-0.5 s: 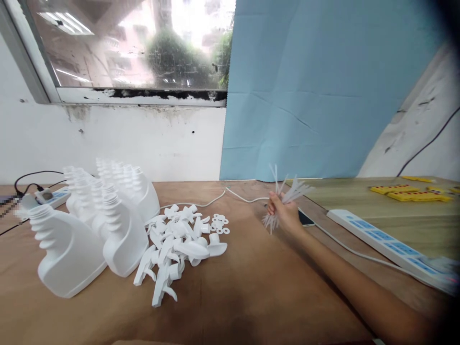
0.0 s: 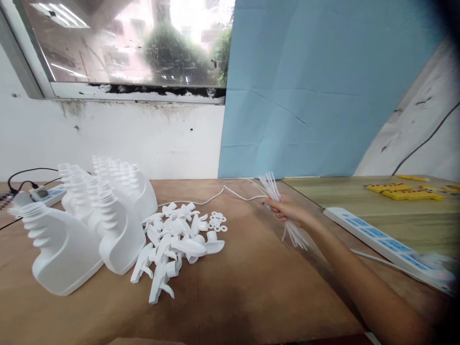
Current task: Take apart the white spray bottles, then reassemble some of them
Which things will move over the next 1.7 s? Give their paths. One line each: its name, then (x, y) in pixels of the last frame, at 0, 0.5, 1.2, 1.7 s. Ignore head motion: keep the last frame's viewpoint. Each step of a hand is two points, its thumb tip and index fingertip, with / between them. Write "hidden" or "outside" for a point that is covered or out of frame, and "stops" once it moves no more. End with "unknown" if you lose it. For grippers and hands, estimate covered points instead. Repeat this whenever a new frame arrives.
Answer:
bunch of thin white dip tubes: (283, 211) (273, 224) (278, 229) (278, 229)
white trigger spray head: (188, 247) (188, 247) (202, 264) (206, 261)
right hand: (260, 200)/(268, 205) (261, 221)/(261, 215) (224, 231)/(221, 233) (224, 229)/(224, 232)

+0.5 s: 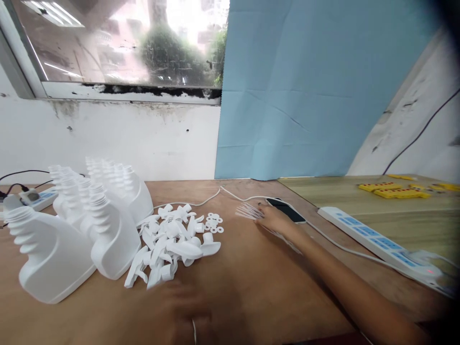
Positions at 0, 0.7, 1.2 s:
white trigger spray head: (185, 251) (198, 266) (202, 262)
left hand: outside (202, 278)/(201, 258) (198, 266)/(199, 257)
right hand: (257, 221)/(258, 215) (221, 232)/(218, 233) (221, 230)/(220, 232)

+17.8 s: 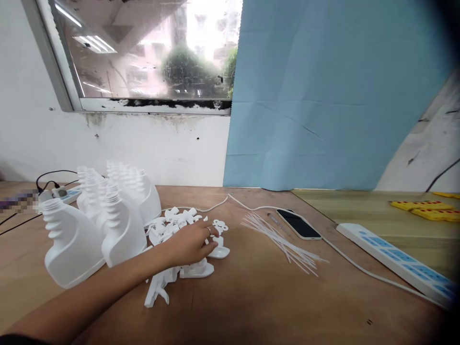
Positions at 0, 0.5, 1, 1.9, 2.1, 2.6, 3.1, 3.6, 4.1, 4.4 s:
white trigger spray head: (218, 251) (217, 248) (197, 266) (217, 323) (214, 317) (233, 242) (226, 241) stops
left hand: (216, 245)/(219, 243) (221, 244)/(220, 240) (192, 270)/(194, 257) (210, 324)/(222, 317) (213, 325)/(210, 312) (190, 279)/(197, 257) (193, 283)/(202, 266) (193, 284)/(205, 271) (192, 287)/(205, 274) (192, 291)/(204, 268)

